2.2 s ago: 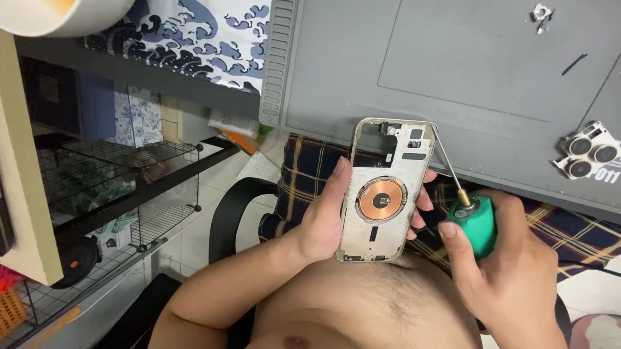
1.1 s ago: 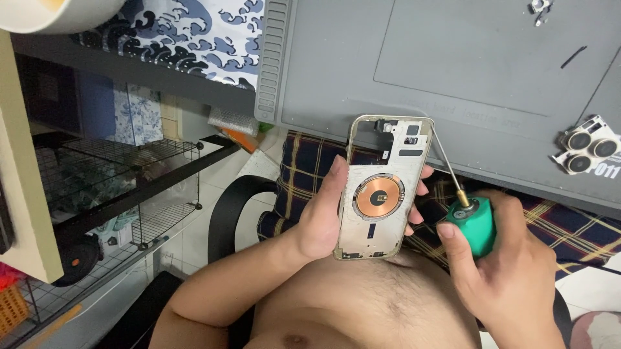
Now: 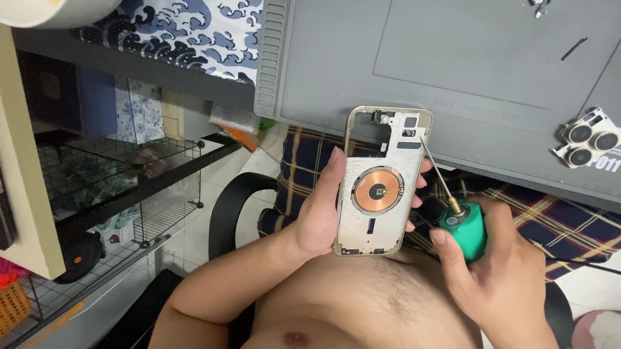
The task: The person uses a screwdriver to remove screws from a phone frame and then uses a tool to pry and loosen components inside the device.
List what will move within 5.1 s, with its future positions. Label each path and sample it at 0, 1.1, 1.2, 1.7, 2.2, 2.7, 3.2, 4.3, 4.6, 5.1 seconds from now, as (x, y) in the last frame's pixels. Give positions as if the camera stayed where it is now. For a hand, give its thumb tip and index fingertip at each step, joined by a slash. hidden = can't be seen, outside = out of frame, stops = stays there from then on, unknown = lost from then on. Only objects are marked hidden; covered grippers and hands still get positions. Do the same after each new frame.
open phone frame with copper coil: (381, 181) (379, 183) (380, 182) (382, 183) (383, 183) (366, 141) (349, 82) (339, 90) stops
green rotary tool with metal shaft: (463, 225) (447, 214) (446, 213) (443, 211) (454, 219) (477, 252) (461, 275) (487, 309) (452, 293) (476, 321)
left hand: (335, 150)/(422, 161) (332, 152)/(419, 161) (332, 152)/(422, 165) (334, 151)/(423, 166) (336, 150)/(424, 166) (352, 210)/(346, 99) (395, 176)/(375, 77) (334, 281)/(329, 283) (395, 304)/(379, 252) (368, 295)/(348, 300)
right hand: (441, 233)/(473, 206) (425, 225)/(459, 196) (424, 224)/(459, 197) (421, 221)/(454, 193) (432, 234)/(461, 200) (460, 282)/(474, 223) (446, 276)/(425, 275) (504, 335)/(509, 347) (453, 302)/(462, 312) (443, 305)/(438, 311)

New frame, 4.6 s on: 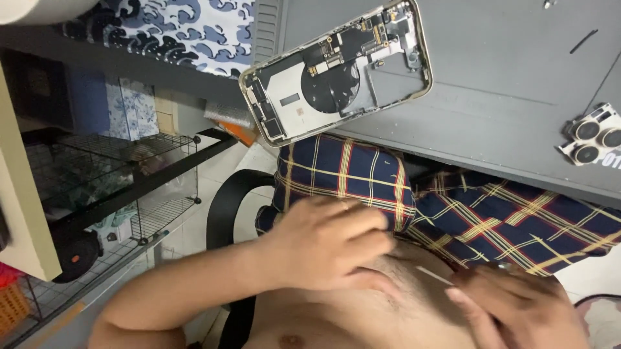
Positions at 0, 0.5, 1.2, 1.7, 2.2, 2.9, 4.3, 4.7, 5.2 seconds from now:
open phone frame with copper coil: (336, 74) (336, 74) (336, 74) (352, 75) (350, 73) (366, 84) (361, 100) (368, 100) (380, 97)
green rotary tool with metal shaft: (452, 283) (474, 309) (484, 274) (521, 284) (516, 276) (504, 243) (448, 224) (443, 225) (480, 260)
left hand: (395, 296)/(378, 244) (368, 288)/(346, 293) (378, 123)/(361, 21) (384, 121)/(372, 50) (376, 133)/(370, 92) (362, 136)/(334, 55) (344, 94)/(306, 92) (357, 106)/(316, 100) (382, 171)/(286, 52)
right hand: (453, 292)/(462, 301) (442, 295)/(437, 301) (466, 295)/(478, 238) (508, 316)/(485, 249) (503, 299)/(482, 243) (463, 258)/(509, 216) (410, 233)/(466, 190) (404, 235)/(462, 192) (440, 277)/(465, 219)

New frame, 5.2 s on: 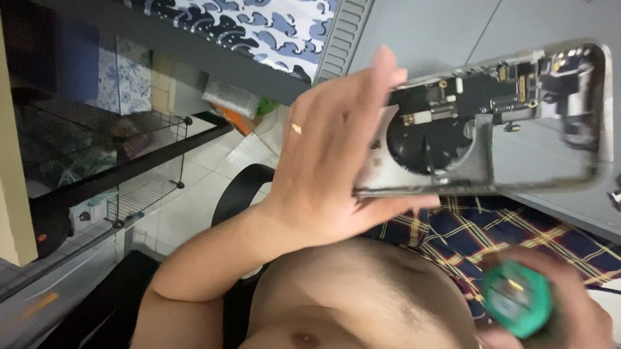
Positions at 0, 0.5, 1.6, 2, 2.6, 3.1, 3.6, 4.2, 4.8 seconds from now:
open phone frame with copper coil: (466, 131) (464, 142) (489, 192) (497, 195) (494, 186) (494, 184) (491, 182) (489, 171) (489, 166)
green rotary tool with metal shaft: (515, 296) (518, 279) (519, 256) (517, 253) (507, 255) (500, 258) (496, 259) (486, 265) (479, 268)
left hand: (442, 202)/(387, 72) (393, 154)/(489, 164) (432, 168)/(488, 238) (438, 171)/(494, 242) (438, 160)/(487, 231) (435, 159)/(496, 224) (434, 156)/(500, 210) (430, 152)/(495, 208) (434, 145)/(512, 186)
right hand: (473, 309)/(499, 252) (470, 290)/(512, 249) (482, 258)/(529, 221) (478, 256)/(525, 224) (473, 261)/(517, 226) (462, 265)/(507, 231) (458, 268)/(501, 231) (451, 273)/(488, 234) (446, 279)/(483, 236)

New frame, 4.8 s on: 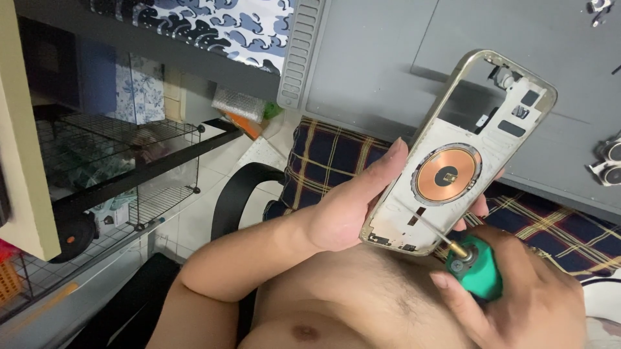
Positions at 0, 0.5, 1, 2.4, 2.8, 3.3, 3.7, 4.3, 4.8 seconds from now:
open phone frame with copper coil: (456, 159) (455, 154) (460, 147) (327, 124) (315, 134) (314, 128) (318, 140) (322, 151) (329, 161)
green rotary tool with metal shaft: (472, 265) (468, 265) (472, 278) (427, 287) (425, 291) (426, 287) (423, 286) (420, 287) (416, 289)
left hand: (402, 141)/(485, 179) (399, 138)/(477, 182) (385, 155)/(464, 200) (269, 210)/(378, 54) (292, 246)/(361, 52) (286, 189)/(362, 55) (282, 248)/(354, 66) (354, 266)/(358, 74) (362, 266)/(380, 95)
right hand: (438, 276)/(476, 232) (433, 277)/(471, 232) (434, 291)/(471, 246) (401, 305)/(423, 260) (399, 308)/(419, 262) (399, 303)/(420, 257) (398, 304)/(416, 261) (394, 307)/(411, 262) (390, 308)/(407, 261)

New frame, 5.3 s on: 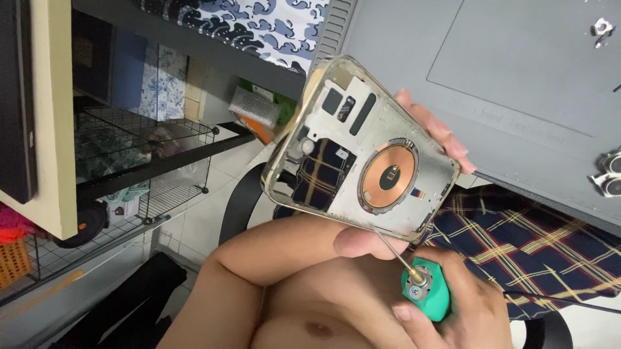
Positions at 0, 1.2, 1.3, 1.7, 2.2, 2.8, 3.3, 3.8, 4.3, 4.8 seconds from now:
open phone frame with copper coil: (369, 158) (386, 177) (389, 179) (394, 184) (401, 197) (402, 209) (407, 217) (378, 188) (389, 181) (400, 179)
green rotary tool with metal shaft: (424, 287) (419, 295) (419, 297) (416, 300) (419, 304) (425, 316) (432, 331) (452, 330) (450, 315) (455, 315)
left hand: (357, 239)/(395, 115) (391, 210)/(446, 143) (396, 209)/(451, 146) (384, 195)/(450, 139) (403, 249)/(454, 143) (420, 213)/(464, 151) (419, 277)/(407, 142) (442, 221)/(355, 131) (445, 223)/(374, 150) (448, 224)/(391, 150)
right hand: (396, 305)/(415, 262) (394, 313)/(404, 267) (393, 314)/(403, 267) (391, 320)/(398, 268) (394, 324)/(399, 270) (388, 332)/(407, 281) (399, 337)/(408, 300) outside/(407, 300) (417, 328)/(436, 287) (419, 326)/(437, 286)

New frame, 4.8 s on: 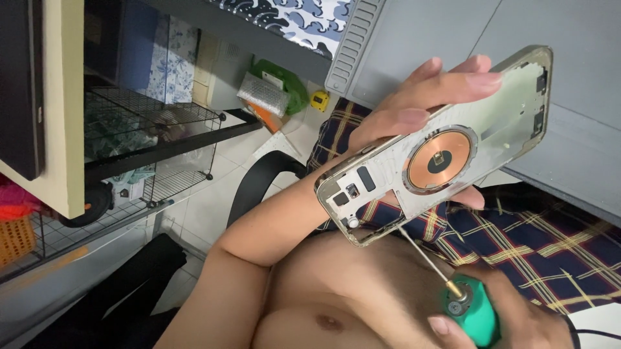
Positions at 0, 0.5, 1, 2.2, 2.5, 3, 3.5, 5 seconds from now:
open phone frame with copper coil: (432, 160) (437, 162) (437, 160) (433, 149) (429, 141) (430, 135) stops
green rotary tool with metal shaft: (469, 306) (471, 303) (460, 303) (455, 303) (450, 303) (456, 300) (454, 301) (442, 296)
left hand: (477, 210)/(430, 126) (478, 224)/(448, 123) (482, 214)/(456, 120) (490, 187)/(419, 118) (487, 179)/(405, 112) (491, 166)/(406, 107) (485, 165)/(407, 104) (480, 155)/(403, 107)
right hand: (431, 316)/(451, 277) (433, 312)/(458, 271) (423, 309)/(442, 272) (420, 316)/(434, 268) (418, 311)/(426, 265) (425, 303)/(440, 271) (422, 308)/(435, 266) (415, 311)/(432, 272)

